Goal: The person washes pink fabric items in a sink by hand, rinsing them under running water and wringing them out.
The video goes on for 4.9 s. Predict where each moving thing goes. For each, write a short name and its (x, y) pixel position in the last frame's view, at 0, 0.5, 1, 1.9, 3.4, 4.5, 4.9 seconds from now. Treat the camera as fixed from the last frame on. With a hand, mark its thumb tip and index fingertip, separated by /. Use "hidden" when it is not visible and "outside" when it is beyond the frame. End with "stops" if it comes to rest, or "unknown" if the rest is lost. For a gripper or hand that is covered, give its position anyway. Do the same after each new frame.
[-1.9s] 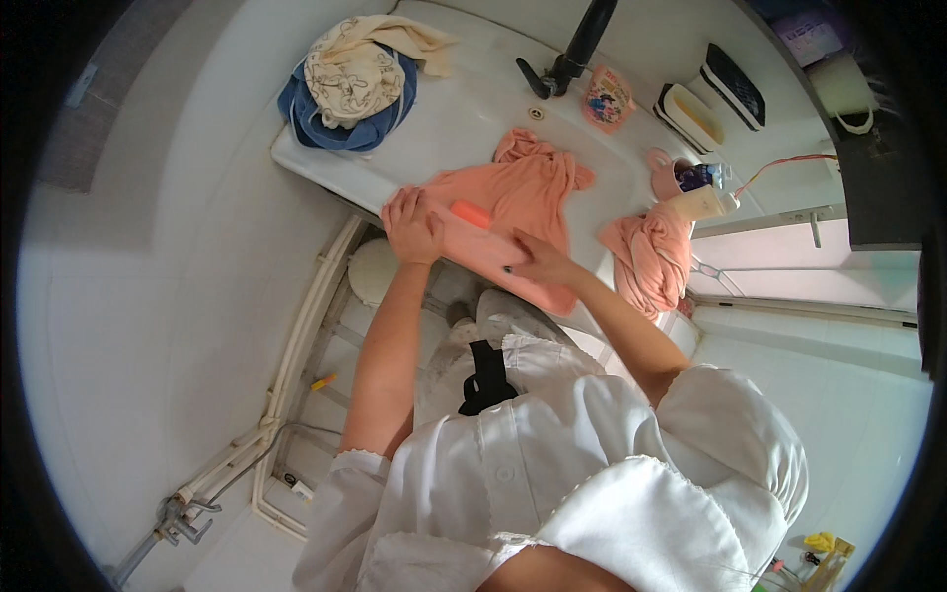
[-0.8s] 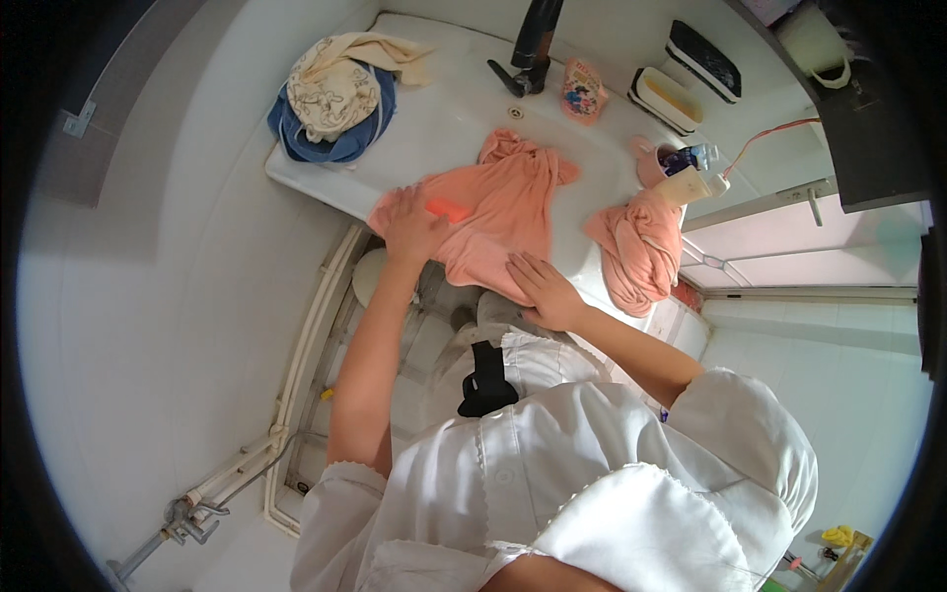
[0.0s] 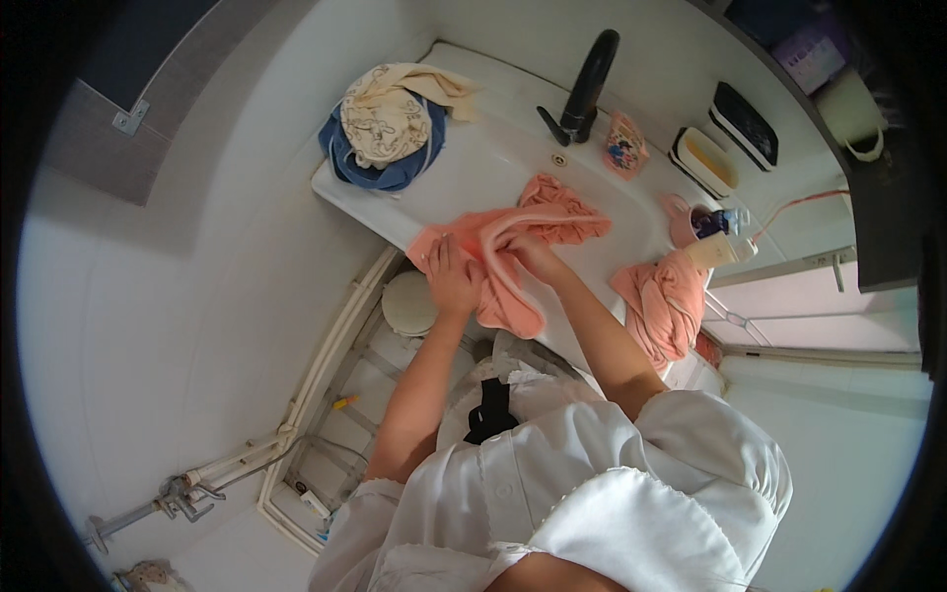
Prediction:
right hand: (511, 241)/(497, 236) (462, 254)/(456, 236) (471, 238)/(475, 232) (483, 236)/(491, 235) (484, 252)/(490, 232) (470, 273)/(464, 241) (476, 234)/(473, 218)

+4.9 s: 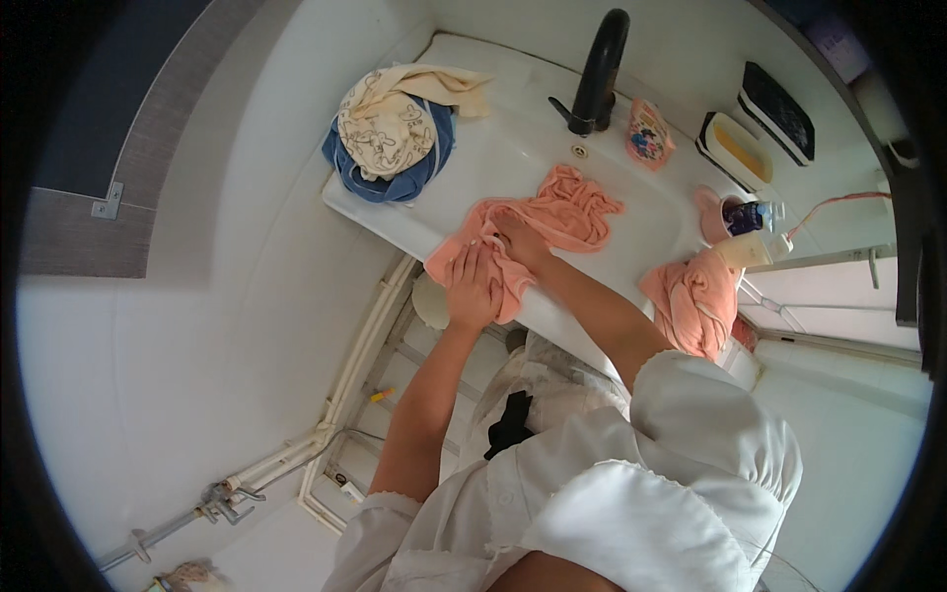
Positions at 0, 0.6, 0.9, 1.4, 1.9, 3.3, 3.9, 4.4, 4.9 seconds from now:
pink garment: (516, 225) (535, 245) (527, 245) (521, 258) (493, 276) (523, 255) (530, 226) (543, 239) (551, 239)
left hand: (494, 280)/(486, 250) (485, 283)/(483, 258) (481, 286)/(459, 272) (462, 294)/(465, 282) (403, 307)/(402, 293) (464, 266)/(454, 250) (443, 244)/(471, 216) (484, 236)/(507, 212) (485, 231)/(507, 207)
right hand: (493, 235)/(489, 218) (582, 263)/(594, 244) (495, 249)/(514, 219) (494, 259)/(486, 245) (505, 226)/(490, 223) (562, 254)/(553, 249) (495, 256)/(484, 242) (496, 266)/(502, 216) (487, 238)/(494, 190)

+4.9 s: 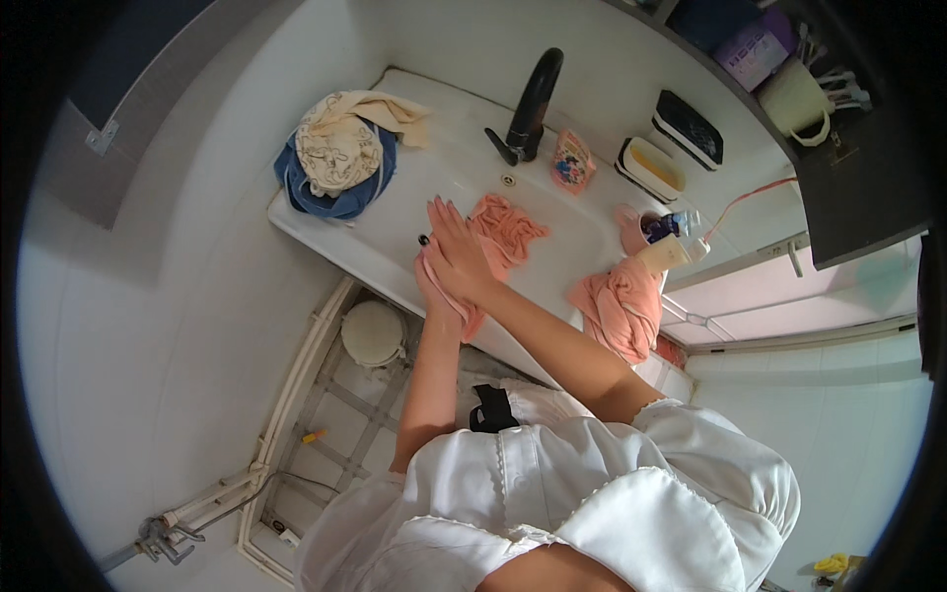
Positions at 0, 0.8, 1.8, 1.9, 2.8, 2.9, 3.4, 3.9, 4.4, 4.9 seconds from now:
pink garment: (485, 252) (485, 251) (477, 257) (461, 263) (480, 266) (491, 274) (472, 268) (493, 256) (471, 270) (477, 262)
left hand: (424, 244)/(444, 225) (409, 255)/(447, 226) (436, 255)/(447, 231) (428, 260)/(437, 231) (442, 267)/(468, 247) (451, 264)/(477, 247) (406, 285)/(436, 262) (429, 269)/(473, 248) (416, 265)/(456, 243) (427, 267)/(455, 247)
right hand: (427, 249)/(434, 206) (413, 283)/(411, 241) (453, 255)/(469, 223) (447, 287)/(468, 243) (451, 265)/(438, 232) (464, 244)/(462, 211) (438, 314)/(423, 291) (518, 215)/(502, 213) (478, 310)/(463, 281) (451, 293)/(452, 260)

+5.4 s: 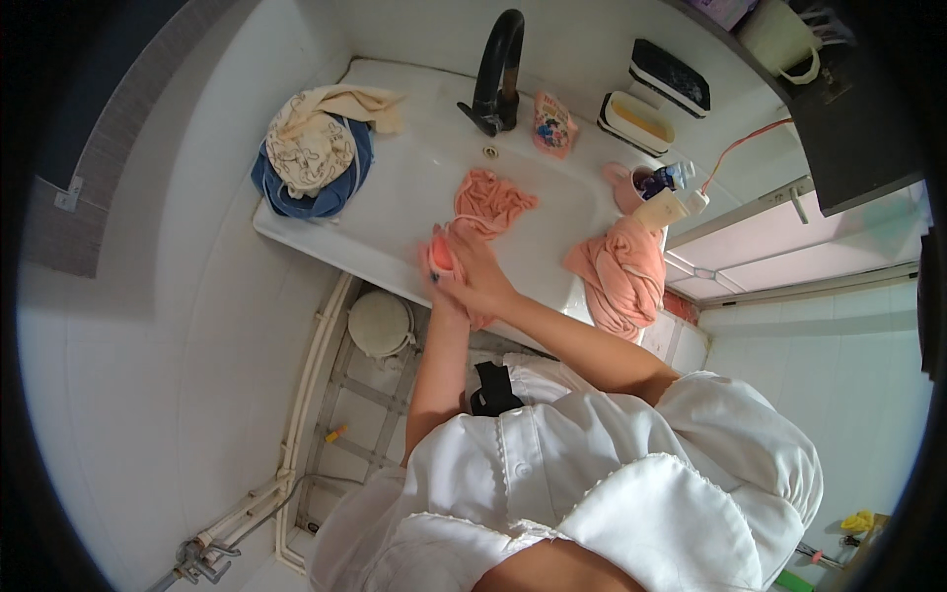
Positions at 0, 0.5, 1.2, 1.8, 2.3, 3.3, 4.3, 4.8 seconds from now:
pink garment: (476, 229) (491, 232) (490, 226) (496, 229) (484, 232) (490, 229) (485, 254) (485, 254)
orange-red soap bar: (441, 255) (477, 241) (473, 261) hidden hidden (488, 250) (471, 261) (469, 267)
left hand: (417, 246)/(443, 225) (446, 232)/(444, 223) (453, 223)/(484, 216) (449, 234)/(478, 216) (429, 239)/(461, 215) (475, 233)/(484, 229) (457, 246)/(483, 238) (499, 257)/(489, 241)
right hand: (447, 272)/(448, 236) (470, 250)/(465, 235) (469, 283)/(471, 235) (475, 242)/(475, 210) (467, 232)/(474, 197) (486, 254)/(485, 226) (493, 244)/(486, 241) (468, 251)/(468, 242)

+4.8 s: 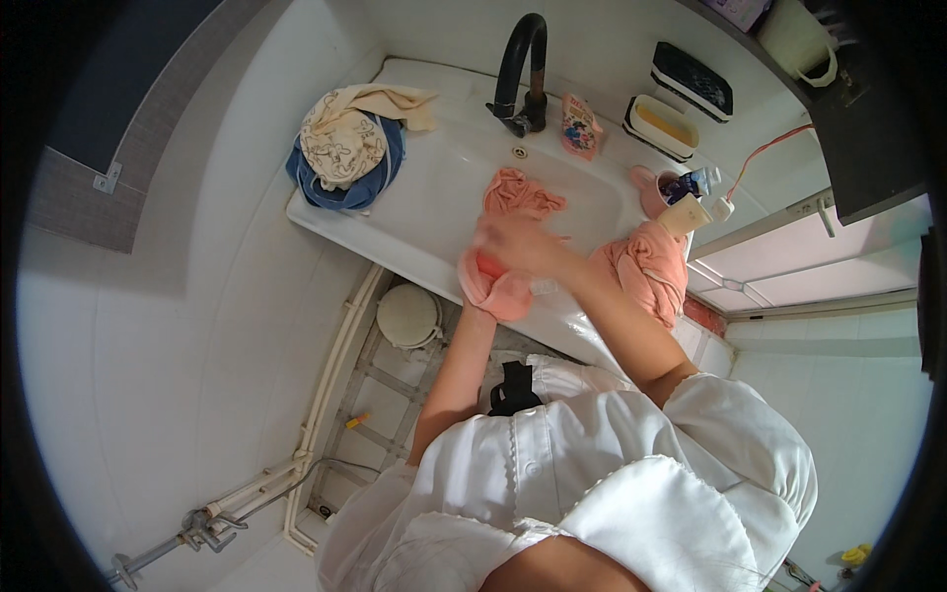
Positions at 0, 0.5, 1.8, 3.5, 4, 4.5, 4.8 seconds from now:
pink garment: (505, 252) (503, 247) (491, 234) (495, 235) (510, 248) (502, 250) (499, 252)
left hand: (517, 255)/(510, 239) (506, 241)/(503, 221) (485, 248)/(506, 221) (445, 268)/(444, 231) (468, 244)/(491, 221) stops
right hand: (487, 248)/(488, 239) (518, 266)/(518, 243) (463, 253)/(471, 235) (458, 292)/(453, 244) (485, 250)/(491, 217) (469, 243)/(475, 219) (475, 236)/(478, 217)

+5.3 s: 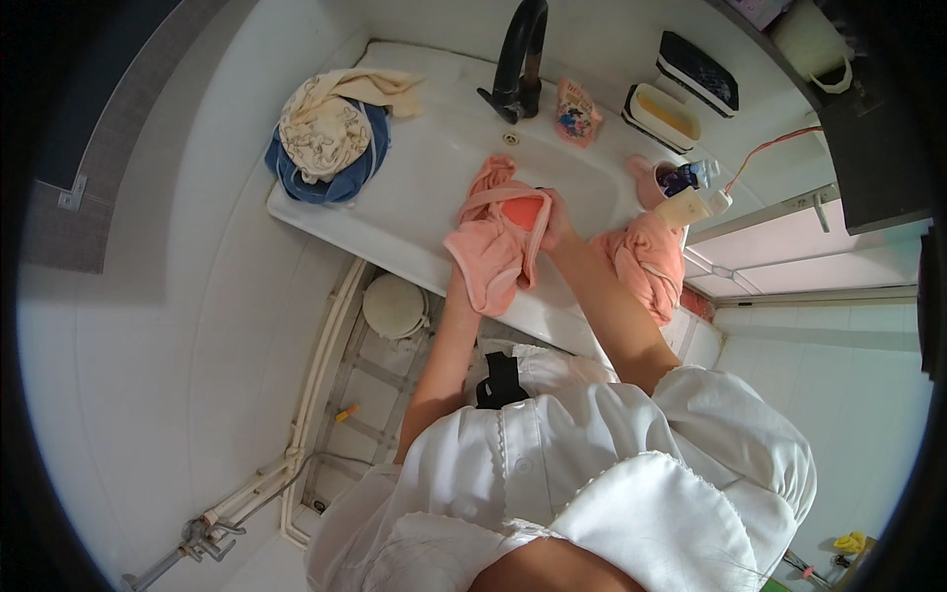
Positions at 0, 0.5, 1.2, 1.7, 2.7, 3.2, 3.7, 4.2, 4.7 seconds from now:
pink garment: (493, 240) (494, 221) (475, 225) (488, 236) (494, 230) (509, 245) (493, 249) (500, 238) (496, 248)
left hand: (519, 244)/(521, 240) (519, 250)/(471, 192) (422, 235)/(448, 204) (444, 235)/(482, 214) (447, 234)/(476, 208) (473, 241)/(506, 222) (452, 238)/(482, 216) (448, 234)/(480, 213) (456, 235)/(480, 219)
right hand: (536, 188)/(509, 188) (520, 217)/(495, 207) (453, 253)/(455, 223) (449, 266)/(454, 225) (445, 265)/(439, 225) (455, 228)/(454, 190) (462, 233)/(467, 196) (446, 257)/(446, 222) (452, 229)/(452, 195)

